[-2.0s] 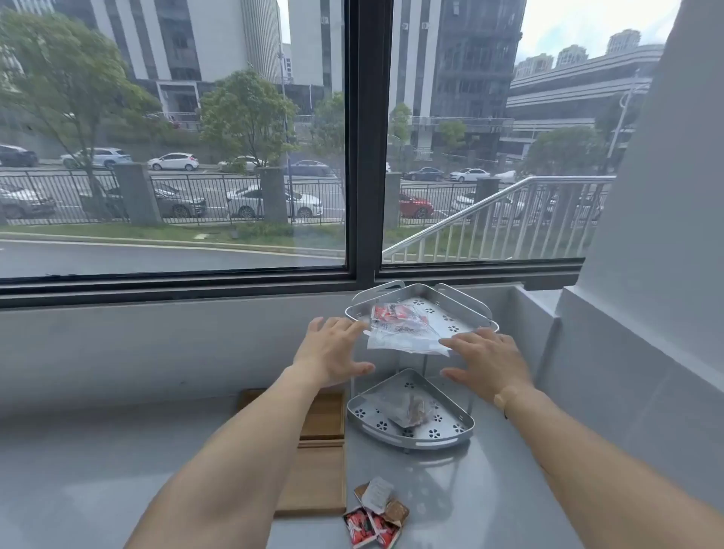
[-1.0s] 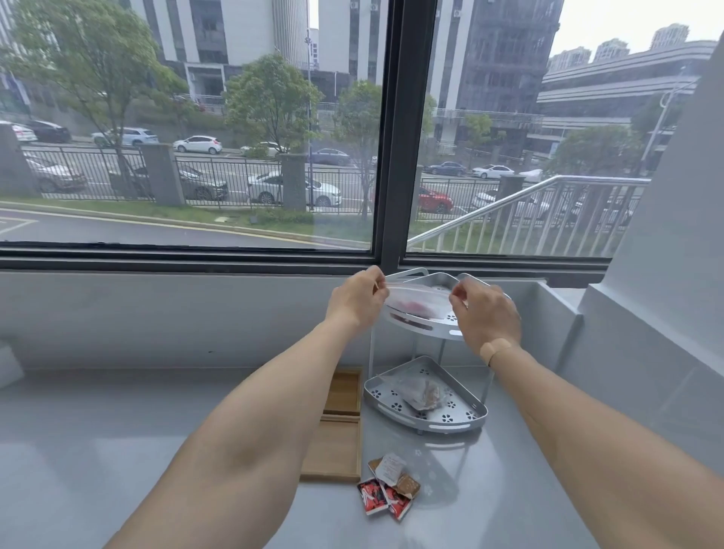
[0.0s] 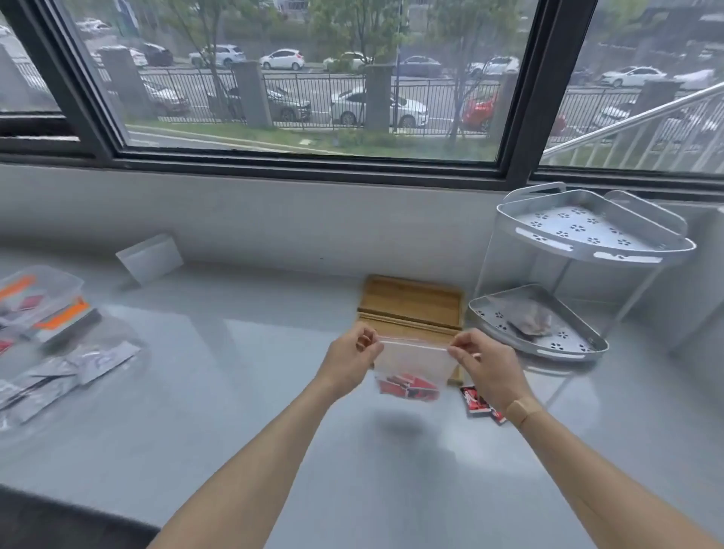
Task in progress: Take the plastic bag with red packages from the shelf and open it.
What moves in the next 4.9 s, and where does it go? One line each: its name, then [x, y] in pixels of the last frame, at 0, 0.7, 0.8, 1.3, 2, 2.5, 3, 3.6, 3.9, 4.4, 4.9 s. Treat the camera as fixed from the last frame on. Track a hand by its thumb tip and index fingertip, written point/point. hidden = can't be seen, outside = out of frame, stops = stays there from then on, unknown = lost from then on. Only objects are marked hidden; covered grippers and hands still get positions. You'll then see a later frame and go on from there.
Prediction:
clear zip bag for red packets: [412, 370] [389, 407] [387, 412] [374, 420] [378, 415] [373, 412] [374, 409] [377, 419] [381, 426] [386, 426] [385, 409]
bunch of red packets: [408, 387] [381, 418] hidden hidden hidden [372, 392] [376, 396] hidden hidden hidden [381, 411]
left hand: [380, 344]/[376, 347] [385, 387]/[372, 387] [390, 397]/[383, 409] [376, 414]/[371, 422] [383, 413]/[381, 423] [381, 399]/[376, 422] [368, 411]/[369, 425] [376, 411]/[372, 425] [379, 414]/[372, 426] [379, 409]/[372, 421] [352, 393]/[343, 400]
right hand: [450, 351]/[453, 352] [415, 420]/[409, 417] [405, 427]/[398, 422] [378, 409]/[375, 413] [381, 404]/[381, 411] [374, 429]/[371, 416] [365, 427]/[369, 413] [374, 422]/[377, 429] [381, 418]/[391, 430] [392, 418]/[398, 428] [431, 391]/[439, 394]

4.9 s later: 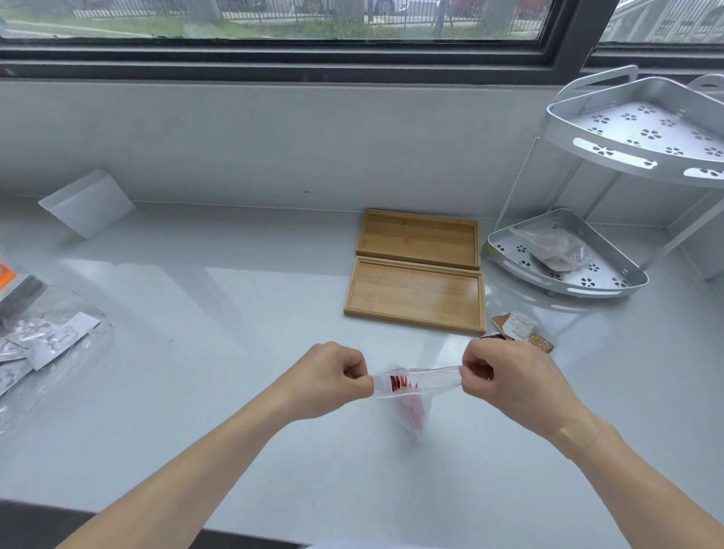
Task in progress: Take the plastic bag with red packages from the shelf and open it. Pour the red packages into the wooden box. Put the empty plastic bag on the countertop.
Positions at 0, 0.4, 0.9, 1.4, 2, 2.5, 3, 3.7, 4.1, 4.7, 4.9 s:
clear zip bag for red packets: [414, 396] [382, 378] [389, 305] [396, 276] [399, 268] [392, 243] [390, 226] [441, 239] [573, 332] outside outside
bunch of red packets: [409, 402] [379, 398] [391, 344] [363, 312] [362, 278] [400, 286] [389, 281] stops
left hand: [369, 378]/[361, 390] [385, 333]/[378, 348] [365, 344]/[378, 349] [348, 306]/[350, 309] [356, 247]/[357, 251] [365, 207]/[368, 210] [384, 179]/[386, 183] [405, 198]/[407, 198] [508, 306]/[502, 293] [712, 437]/[721, 430] outside
right hand: [467, 367]/[478, 371] [386, 355]/[393, 347] [390, 276]/[391, 280] [435, 252]/[437, 255] [441, 280]/[441, 287] [421, 274]/[424, 282] [410, 265]/[411, 268] [481, 266]/[475, 269] [626, 361]/[642, 356] outside outside

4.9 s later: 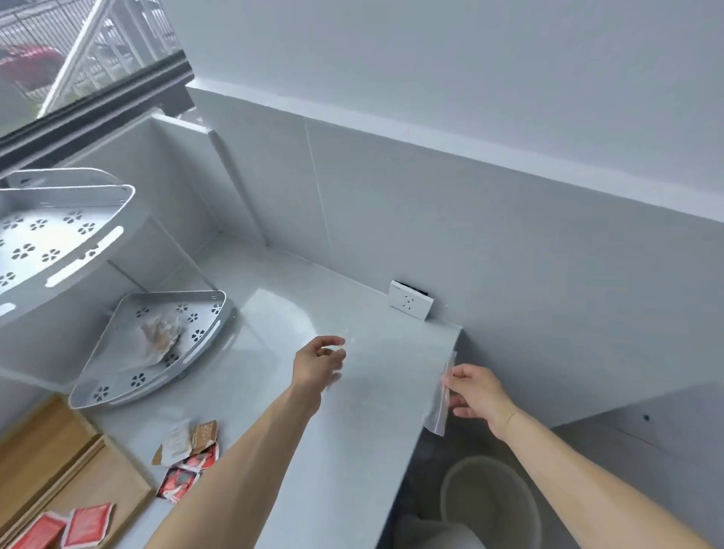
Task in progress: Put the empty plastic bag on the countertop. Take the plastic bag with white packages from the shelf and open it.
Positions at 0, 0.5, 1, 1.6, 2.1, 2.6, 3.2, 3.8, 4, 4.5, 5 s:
clear zip bag for red packets: [394, 380] [399, 354] [398, 351] [400, 334] [400, 334] [400, 334] [400, 334] [400, 334] [400, 334] hidden hidden
clear zip bag for white packets: [149, 337] [149, 337] [149, 337] [149, 337] [149, 337] [130, 358] [124, 363] [96, 463] [98, 546] outside outside
bunch of white and brown packets: [161, 333] [161, 333] [161, 333] [161, 333] [161, 333] [141, 343] [144, 357] [111, 485] outside outside outside
left hand: [341, 357]/[344, 347] [354, 326]/[357, 314] [337, 334]/[335, 319] [191, 419]/[184, 401] [64, 436]/[58, 421] [86, 394]/[79, 374] [33, 389]/[45, 380] outside outside outside outside
right hand: [444, 377]/[442, 381] [450, 357]/[455, 350] [443, 343]/[452, 331] [288, 362]/[287, 346] [158, 371]/[153, 351] [131, 367]/[130, 357] [112, 332]/[117, 337] [71, 434]/[73, 436] [84, 522]/[73, 529] outside outside

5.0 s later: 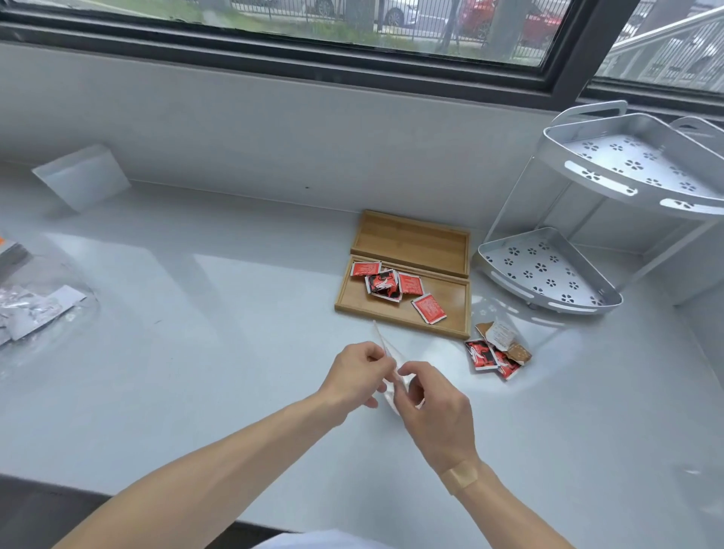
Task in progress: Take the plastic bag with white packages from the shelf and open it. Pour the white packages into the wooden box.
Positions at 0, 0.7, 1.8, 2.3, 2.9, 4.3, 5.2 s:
clear zip bag for white packets: [390, 368] [392, 383] [398, 369] [400, 363] [371, 306] [399, 217] [388, 180]
bunch of white and brown packets: [400, 391] [395, 407] [398, 383] [394, 378] [373, 326] [385, 231] [398, 234]
left hand: [392, 361]/[393, 369] [395, 364]/[388, 375] [364, 338]/[357, 346] [371, 329]/[365, 332] [359, 269]/[357, 282] [372, 191]/[371, 192] [385, 128]/[386, 133]
right hand: [398, 386]/[403, 377] [392, 353]/[392, 368] [439, 356]/[447, 358] [456, 332]/[459, 334] [366, 284]/[369, 284] [434, 236]/[438, 233] [405, 222]/[406, 221]

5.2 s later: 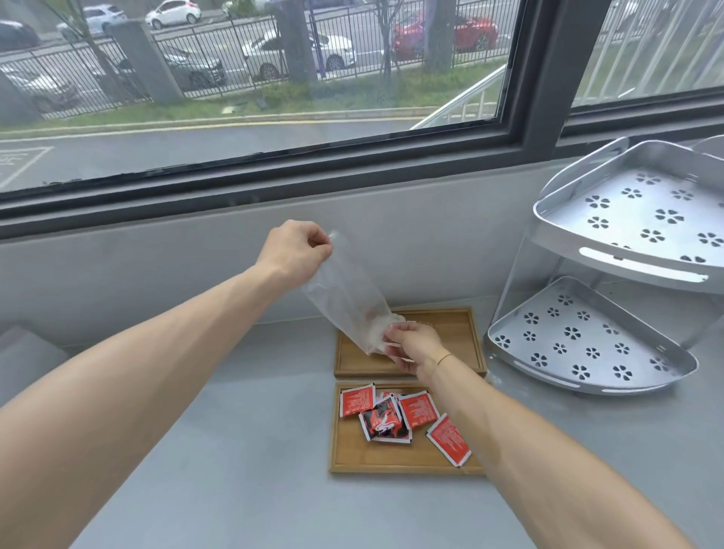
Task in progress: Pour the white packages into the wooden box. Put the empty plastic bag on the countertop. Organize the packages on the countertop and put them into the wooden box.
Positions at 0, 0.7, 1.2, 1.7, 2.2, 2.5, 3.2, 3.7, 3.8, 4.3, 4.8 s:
clear zip bag for white packets: [351, 297] [425, 343] [653, 500] outside outside outside outside hidden hidden hidden hidden
white and brown sachet: [552, 456] [552, 456] [552, 456] [552, 456] [552, 456] [552, 456] [552, 456] [552, 456] [552, 456] [557, 449] [545, 436]
brown sachet with white end: [590, 485] [590, 485] [590, 485] [590, 485] [590, 485] [590, 485] [590, 485] [590, 485] [590, 485] [592, 464] [593, 466]
left hand: [328, 244]/[330, 247] [364, 308]/[363, 309] [539, 412]/[538, 394] outside outside outside outside/[702, 546] [531, 533]/[511, 497] [521, 519]/[502, 487] [570, 460]/[539, 429] [552, 443]/[539, 433]
right hand: [388, 332]/[390, 328] [477, 349]/[469, 344] outside/[723, 523] outside outside outside outside [656, 546]/[639, 516] [637, 521]/[624, 496] [588, 478]/[587, 449] [606, 484]/[600, 468]

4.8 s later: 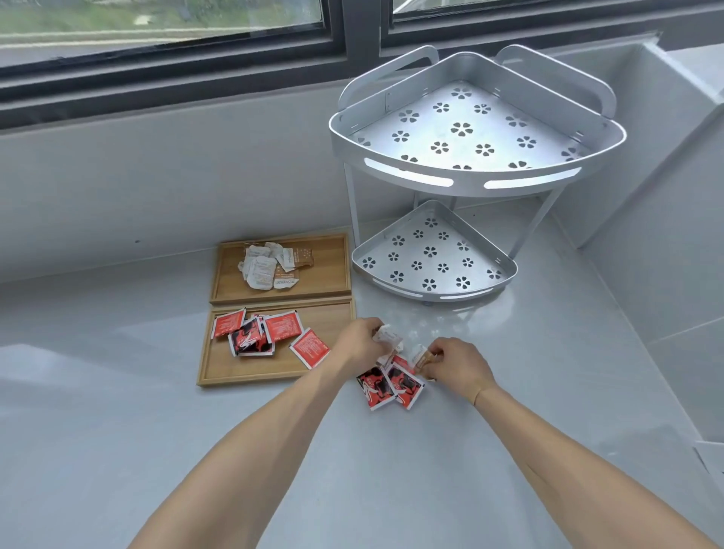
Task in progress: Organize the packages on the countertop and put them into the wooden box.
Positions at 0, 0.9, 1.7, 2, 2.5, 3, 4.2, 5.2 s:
white and brown sachet: [387, 338] [372, 357] [238, 327] [227, 290] [242, 281] [233, 284] stops
brown sachet with white end: [422, 358] [440, 366] [337, 309] [319, 281] [309, 275] stops
red and black sachet: [376, 387] [376, 387] [376, 387] [376, 387] [376, 387] [376, 387] [376, 392] [402, 384]
red and black sachet: [404, 386] [404, 386] [404, 386] [404, 386] [404, 386] [404, 386] [400, 383] [453, 393]
left hand: [387, 343]/[382, 336] [368, 364]/[364, 351] [225, 332]/[235, 313] [213, 294]/[226, 279] [224, 281]/[242, 265] [220, 295]/[227, 267] [364, 396]/[377, 365] [386, 378]/[399, 364]
right hand: [427, 369]/[428, 359] [446, 377]/[444, 366] [344, 318]/[341, 307] [323, 289]/[321, 275] [313, 270]/[311, 263] [309, 282]/[310, 272] [400, 395]/[417, 378] [471, 403]/[463, 388]

